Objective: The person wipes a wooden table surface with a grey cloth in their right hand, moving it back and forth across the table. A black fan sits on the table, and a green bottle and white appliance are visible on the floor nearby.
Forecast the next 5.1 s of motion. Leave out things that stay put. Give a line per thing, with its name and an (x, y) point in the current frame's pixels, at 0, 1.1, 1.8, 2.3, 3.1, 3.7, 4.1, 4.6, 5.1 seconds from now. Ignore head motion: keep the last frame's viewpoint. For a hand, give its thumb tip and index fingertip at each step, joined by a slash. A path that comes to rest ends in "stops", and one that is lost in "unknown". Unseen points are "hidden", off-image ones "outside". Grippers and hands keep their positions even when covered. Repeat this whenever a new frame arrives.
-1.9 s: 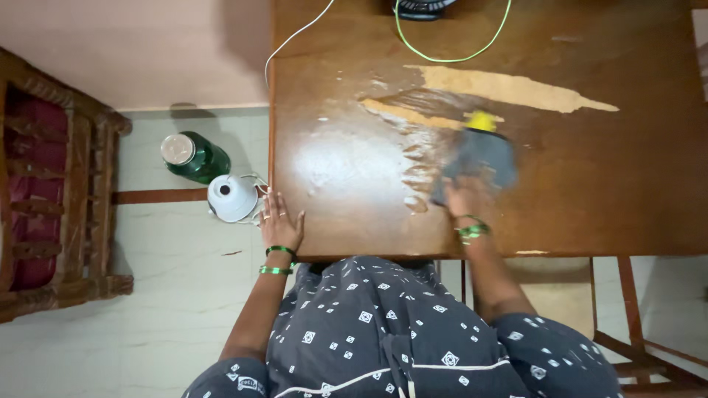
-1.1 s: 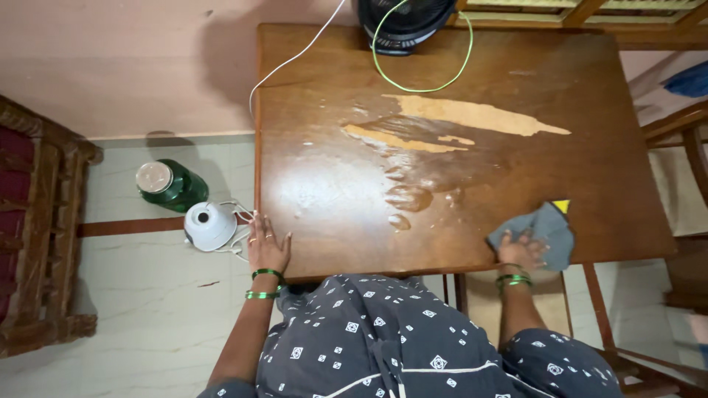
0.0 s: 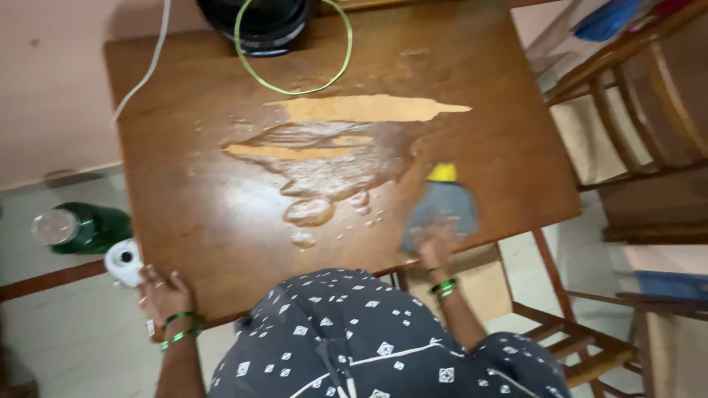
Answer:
grey and yellow cleaning cloth: (442, 209) (523, 178) (444, 189) (368, 207) (431, 212) (279, 243) (439, 201) (494, 205) (579, 189)
left hand: (175, 271)/(146, 263) (209, 247)/(161, 248) (201, 262)/(166, 252) (217, 270)/(192, 250) (226, 266)/(204, 244) (229, 270)/(208, 248) (215, 264)/(191, 253) unknown
right hand: (414, 228)/(432, 207) (489, 177)/(513, 170) (421, 209)/(432, 201) (344, 246)/(356, 234) (410, 249)/(412, 219) (303, 284)/(287, 263) (417, 229)/(433, 213) (460, 211)/(489, 210) (547, 176)/(576, 184)

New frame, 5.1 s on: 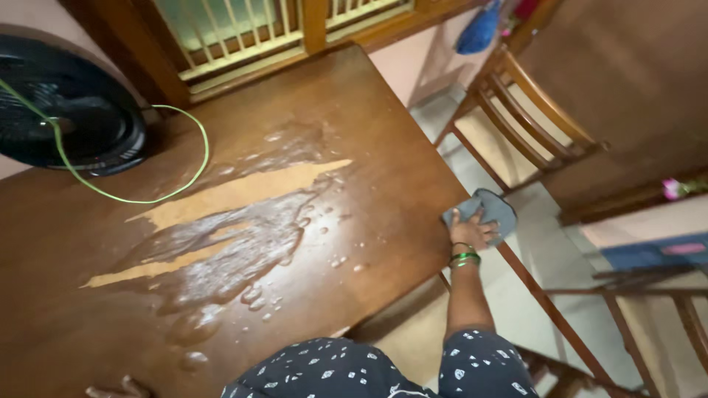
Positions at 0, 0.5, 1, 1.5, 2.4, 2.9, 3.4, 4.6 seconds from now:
grey and yellow cleaning cloth: (487, 214) (424, 157) (373, 104) (155, 175) (32, 267) (25, 197) outside (294, 294)
left hand: (124, 351)/(76, 367) (128, 330)/(78, 352) (112, 349)/(63, 366) (109, 344)/(60, 356) outside outside outside outside
right hand: (453, 209)/(484, 208) (408, 155)/(431, 148) (346, 113)/(365, 101) (143, 220)/(142, 189) (42, 321)/(36, 289) outside/(15, 208) outside (269, 334)/(291, 297)

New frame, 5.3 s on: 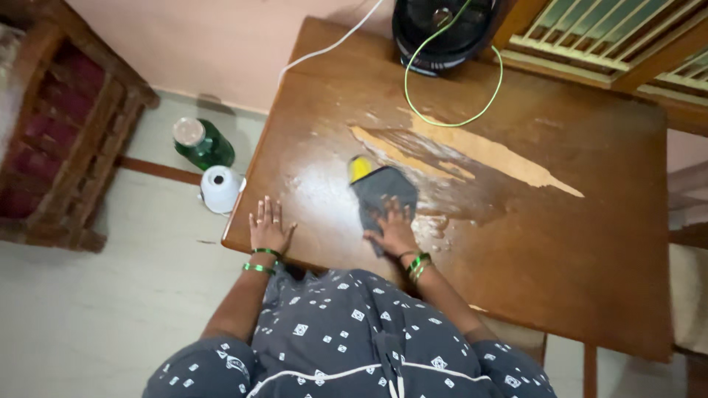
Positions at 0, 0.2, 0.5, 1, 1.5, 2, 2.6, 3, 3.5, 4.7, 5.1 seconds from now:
grey and yellow cleaning cloth: (383, 196) (396, 207) (555, 244) (514, 251) (315, 207) (370, 145) (392, 217) (435, 227) (432, 221) (572, 263) (560, 221)
left hand: (295, 224)/(277, 200) (296, 221)/(279, 200) (304, 224)/(286, 206) (321, 217)/(306, 194) (248, 216)/(225, 199) (207, 261)/(184, 244) (263, 207)/(242, 186) (302, 233)/(293, 199) (300, 232)/(292, 202) (301, 219)/(286, 194) (316, 240)/(292, 194)
right hand: (366, 233)/(375, 209) (388, 246)/(392, 223) (517, 249)/(543, 232) (475, 248)/(502, 236) (316, 248)/(321, 226) (337, 170)/(354, 154) (369, 246)/(384, 224) (396, 228)/(414, 228) (402, 236)/(423, 222) (533, 252)/(563, 253) (520, 199)/(549, 204)

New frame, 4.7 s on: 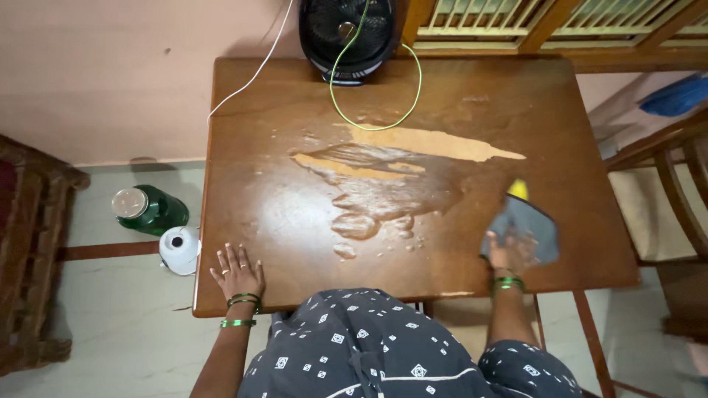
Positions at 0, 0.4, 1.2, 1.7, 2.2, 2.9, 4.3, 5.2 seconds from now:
grey and yellow cleaning cloth: (523, 228) (503, 192) (427, 175) (487, 242) (490, 243) (422, 207) (590, 235) (511, 261)
left hand: (262, 261)/(240, 242) (282, 279)/(245, 241) (280, 266)/(249, 241) (285, 248)/(262, 224) (294, 233)/(276, 211) (292, 231)/(273, 208) (310, 240)/(290, 218) (300, 239)/(288, 219)
right hand: (487, 227)/(514, 220) (463, 181)/(489, 179) (409, 203)/(419, 192) (450, 251)/(468, 241) (459, 255)/(479, 239) (405, 238)/(415, 222) (552, 227)/(580, 223) (472, 259)/(499, 252)

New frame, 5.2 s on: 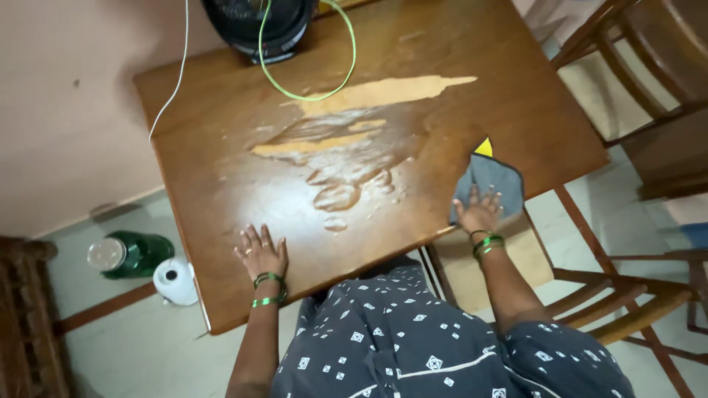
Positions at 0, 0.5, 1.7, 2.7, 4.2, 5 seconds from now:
grey and yellow cleaning cloth: (489, 185) (375, 201) (543, 136) (556, 111) outside (510, 126)
left hand: (283, 240)/(263, 226) (285, 246)/(266, 231) (284, 238)/(264, 225) (292, 191)/(254, 192) (302, 195)/(268, 194) (298, 179)/(262, 173)
right hand: (452, 197)/(475, 181) (371, 239)/(375, 220) (505, 141)/(527, 136) (528, 107)/(554, 101) (433, 10)/outside (476, 142)/(497, 124)

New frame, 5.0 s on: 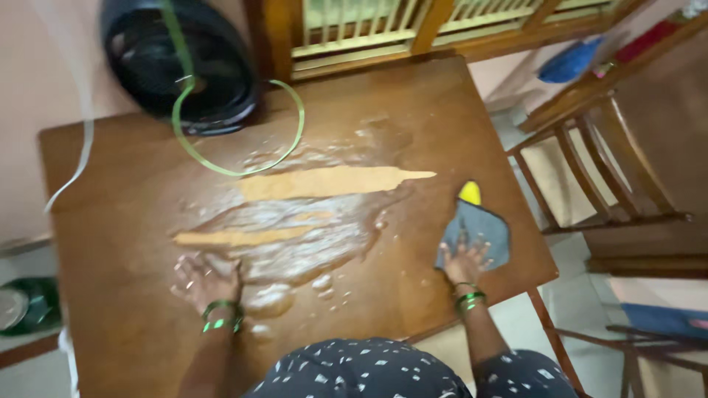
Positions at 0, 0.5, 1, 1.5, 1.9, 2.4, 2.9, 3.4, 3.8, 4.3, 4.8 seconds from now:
grey and yellow cleaning cloth: (476, 230) (315, 280) (400, 264) (157, 366) (376, 265) (343, 217) (117, 354) (359, 249) (181, 336) (189, 272) (164, 206)
left hand: (238, 262)/(196, 251) (208, 322)/(172, 305) (126, 387)/(79, 383) (126, 394)/(80, 383) (124, 393)/(79, 386) (127, 394)/(79, 388) (123, 394)/(73, 388) (121, 390)/(78, 382) (122, 391)/(78, 382) (123, 390)/(79, 382) (135, 387)/(90, 378)
right hand: (440, 241)/(464, 225) (317, 324)/(323, 299) (361, 274)/(390, 253) outside/(178, 380) (352, 286)/(373, 261) (311, 236)/(340, 214) outside/(136, 369) (323, 267)/(347, 244) (197, 395)/(188, 358) (187, 328)/(190, 293) (152, 253)/(158, 217)

